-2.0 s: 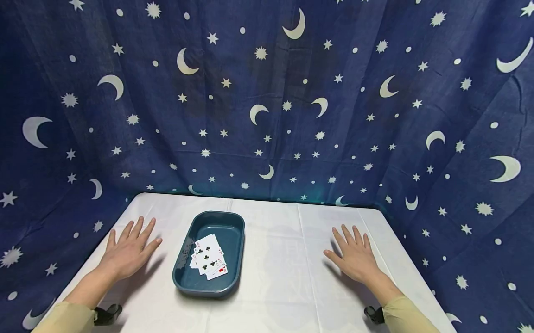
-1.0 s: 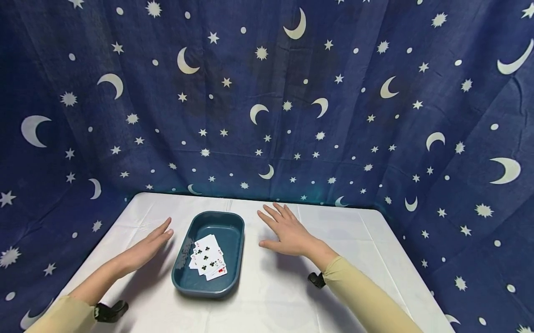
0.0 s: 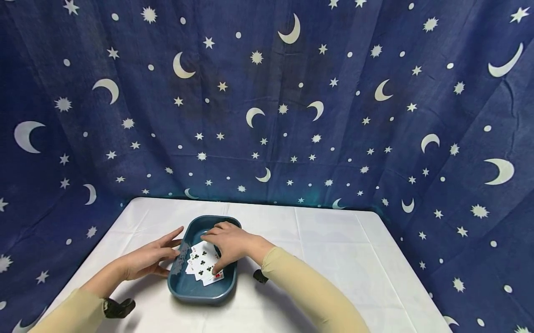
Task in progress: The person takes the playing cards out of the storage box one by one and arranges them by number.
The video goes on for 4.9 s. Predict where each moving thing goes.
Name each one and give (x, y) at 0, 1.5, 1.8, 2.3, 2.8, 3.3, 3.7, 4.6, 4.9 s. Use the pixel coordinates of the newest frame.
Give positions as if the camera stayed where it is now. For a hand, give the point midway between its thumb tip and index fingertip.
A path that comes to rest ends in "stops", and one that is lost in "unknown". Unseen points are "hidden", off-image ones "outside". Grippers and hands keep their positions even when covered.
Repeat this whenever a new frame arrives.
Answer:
five of clubs playing card: (203, 263) (202, 263) (203, 262) (205, 259) (219, 244) (248, 225) (274, 221) (289, 235) (290, 236)
right hand: (207, 255) (204, 266) (204, 265) (207, 259) (222, 243) (252, 226) (278, 222) (293, 237) (293, 238)

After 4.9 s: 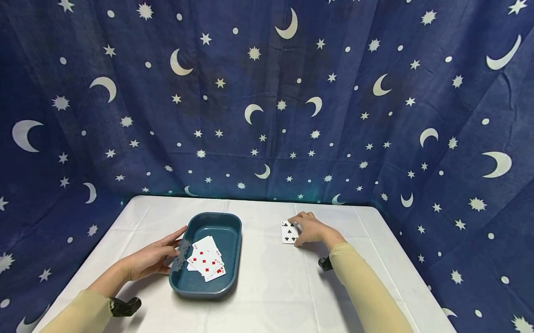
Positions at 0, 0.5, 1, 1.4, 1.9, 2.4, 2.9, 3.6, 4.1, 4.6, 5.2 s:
right hand: (293, 234) (293, 233) (292, 234) (293, 231) (285, 222) (259, 220) (226, 235) (209, 255) (207, 259) stops

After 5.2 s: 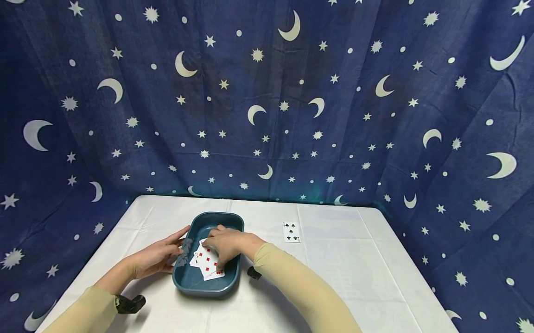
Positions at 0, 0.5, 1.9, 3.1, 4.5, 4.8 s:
five of diamonds playing card: (207, 259) (207, 255) (258, 227) (309, 231) (320, 234) (319, 233)
right hand: (209, 262) (208, 256) (261, 227) (312, 233) (323, 236) (322, 235)

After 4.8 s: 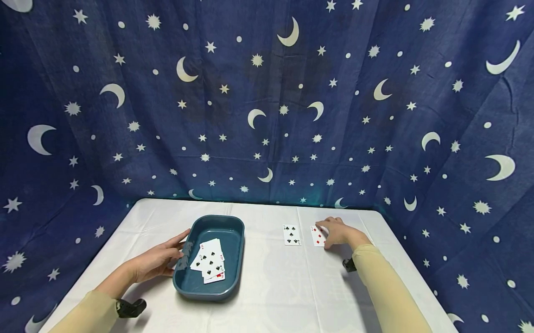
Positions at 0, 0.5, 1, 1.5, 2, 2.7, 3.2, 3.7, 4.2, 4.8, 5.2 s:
right hand: (323, 237) (315, 230) (295, 225) (267, 229) (240, 236) (218, 249) (215, 259) stops

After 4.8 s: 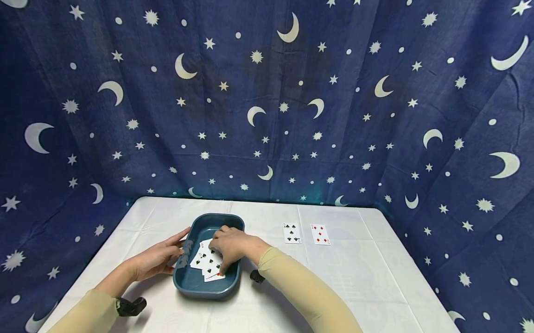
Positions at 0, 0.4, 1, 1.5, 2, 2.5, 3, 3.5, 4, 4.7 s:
five of spades playing card: (211, 261) (210, 258) (216, 247) (232, 237) (261, 233) (294, 235) (319, 232) (339, 234) (346, 234) (348, 235)
right hand: (214, 264) (212, 260) (219, 248) (235, 238) (265, 235) (298, 237) (323, 234) (343, 237) (352, 237) (354, 238)

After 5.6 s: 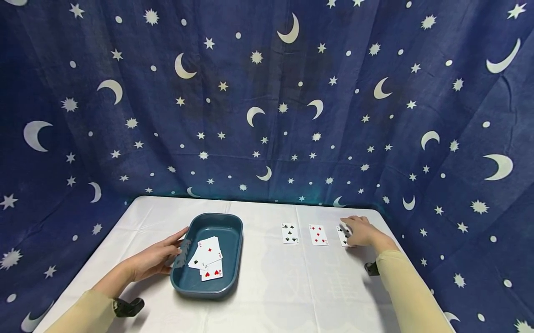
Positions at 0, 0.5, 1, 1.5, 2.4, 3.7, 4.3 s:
right hand: (347, 232) (322, 222) (293, 222) (264, 225) (223, 237) (211, 251) (212, 253)

